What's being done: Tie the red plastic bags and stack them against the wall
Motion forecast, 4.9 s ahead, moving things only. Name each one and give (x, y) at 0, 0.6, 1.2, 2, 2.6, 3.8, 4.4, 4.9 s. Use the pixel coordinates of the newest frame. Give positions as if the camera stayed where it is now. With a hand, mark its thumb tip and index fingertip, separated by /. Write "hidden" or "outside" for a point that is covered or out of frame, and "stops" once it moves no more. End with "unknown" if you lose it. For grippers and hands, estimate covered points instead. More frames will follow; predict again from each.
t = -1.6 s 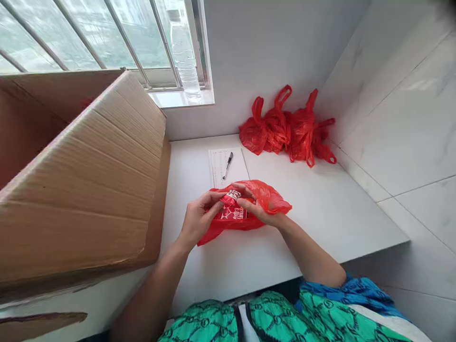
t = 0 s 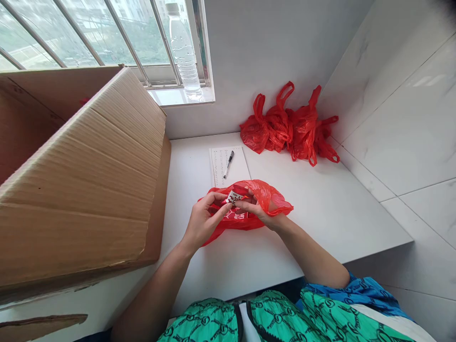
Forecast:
red plastic bag of snacks: (247, 206) (246, 206) (246, 206) (246, 205) (240, 208) (233, 211) (227, 206) (229, 212)
small white printed snack packet: (234, 199) (236, 208) (235, 208) (242, 194) hidden hidden hidden hidden
left hand: (231, 205)/(229, 203) (227, 203)/(228, 212) (227, 204)/(227, 212) (220, 208)/(220, 202) (201, 227)/(195, 208) (213, 146)/(217, 133) (226, 165)/(225, 144) (231, 172)/(231, 154)
right hand: (236, 203)/(231, 197) (240, 197)/(240, 207) (241, 197)/(241, 207) (246, 193)/(247, 195) (277, 232)/(270, 234) (231, 165)/(232, 135) (238, 148)/(231, 146) (234, 176)/(231, 173)

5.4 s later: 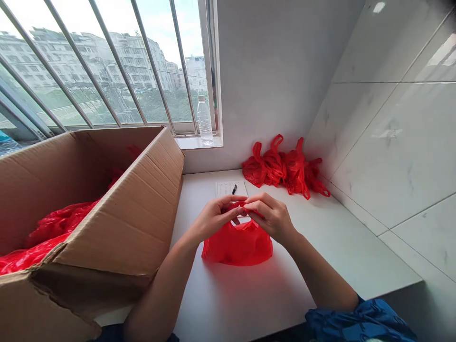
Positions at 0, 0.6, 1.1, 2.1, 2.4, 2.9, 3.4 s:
red plastic bag of snacks: (237, 241) (238, 244) (241, 241) (234, 253) (234, 254) (236, 255) (230, 256)
left hand: (245, 209)/(248, 200) (207, 209)/(205, 206) (231, 227)/(230, 221) (234, 255)/(234, 235) (235, 256)/(234, 236) (231, 256)/(232, 234) (215, 231)/(210, 232)
right hand: (250, 211)/(245, 213) (277, 260)/(283, 262) (249, 248)/(248, 211) (234, 265)/(233, 233) (236, 261)/(233, 234) (238, 267)/(234, 228) (252, 238)/(238, 235)

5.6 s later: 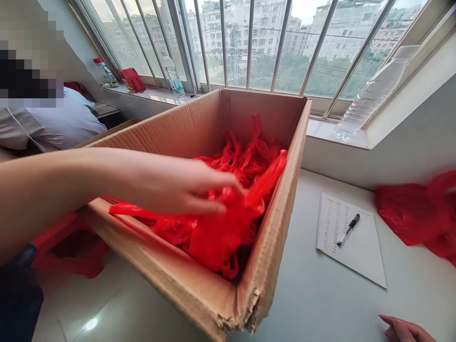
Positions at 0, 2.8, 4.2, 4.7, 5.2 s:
red plastic bag of candies: (405, 213) (405, 213) (341, 265) (339, 279) (323, 253)
left hand: (223, 205)/(232, 192) outside (364, 241)/(354, 232) (369, 281)/(384, 280) (350, 249)/(345, 250)

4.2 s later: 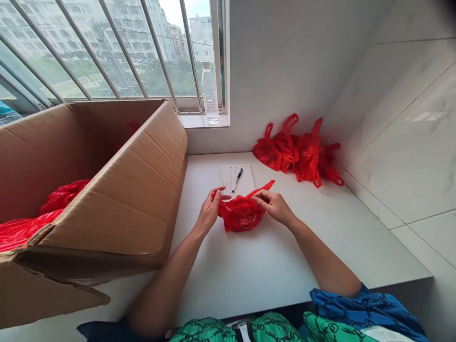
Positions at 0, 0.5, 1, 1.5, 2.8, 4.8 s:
red plastic bag of candies: (242, 213) (241, 220) (228, 211) (237, 212) (240, 209) (249, 218)
left hand: (220, 190)/(225, 188) (232, 210)/(239, 205) (217, 199)/(219, 201) (219, 200)/(220, 203) (231, 207)/(237, 202) (229, 228)/(229, 218)
right hand: (255, 199)/(253, 203) (250, 205)/(251, 209) (270, 193)/(273, 198) (263, 201)/(260, 203) (255, 199)/(255, 191) (259, 230)/(250, 211)

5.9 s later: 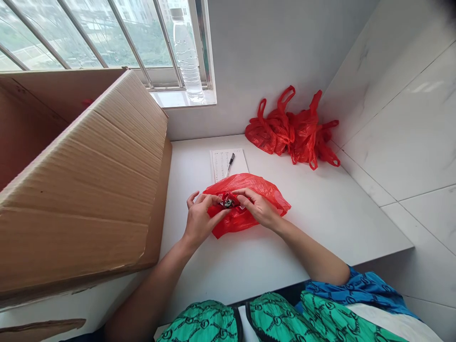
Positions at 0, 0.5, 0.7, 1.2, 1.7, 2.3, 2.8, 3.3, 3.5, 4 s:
small dark wrapped candy: (228, 202) (237, 200) (239, 197) hidden hidden hidden hidden hidden hidden hidden
left hand: (228, 210)/(222, 206) (218, 204)/(218, 204) (220, 207)/(218, 200) (221, 209)/(224, 201) (228, 212)/(226, 209) (229, 212)/(231, 200) (229, 215)/(232, 210) (230, 215)/(233, 207) (230, 211)/(232, 205) (226, 205)/(226, 213)
right hand: (238, 198)/(232, 197) (240, 195)/(239, 203) (244, 192)/(241, 197) (243, 190)/(238, 193) (240, 195)/(236, 197) (243, 196)/(238, 191) (255, 193)/(255, 197) (247, 195)/(243, 198) (236, 209)/(237, 208) (236, 206)/(238, 209)

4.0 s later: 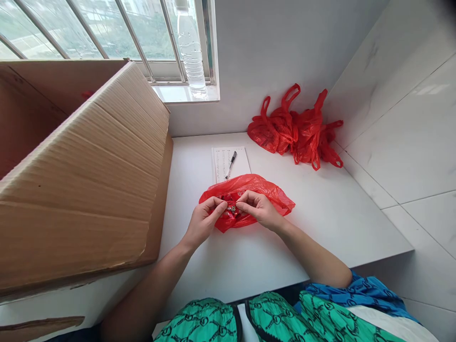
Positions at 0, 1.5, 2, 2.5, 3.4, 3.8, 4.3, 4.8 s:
small black and white candy packet: hidden hidden hidden (252, 204) (231, 207) (246, 197) hidden hidden
left hand: (227, 203)/(227, 211) (229, 211)/(232, 209) (232, 215)/(234, 215) (231, 215)/(234, 215) (226, 206)/(222, 210) (228, 210)/(231, 206) (226, 210)/(228, 201) (226, 209)/(227, 196)
right hand: (238, 204)/(240, 208) (251, 190)/(252, 192) (258, 189)/(250, 183) (255, 207)/(244, 202) (239, 219)/(235, 205) (250, 198)/(242, 194) (243, 201)/(237, 200) (240, 204)/(233, 205)

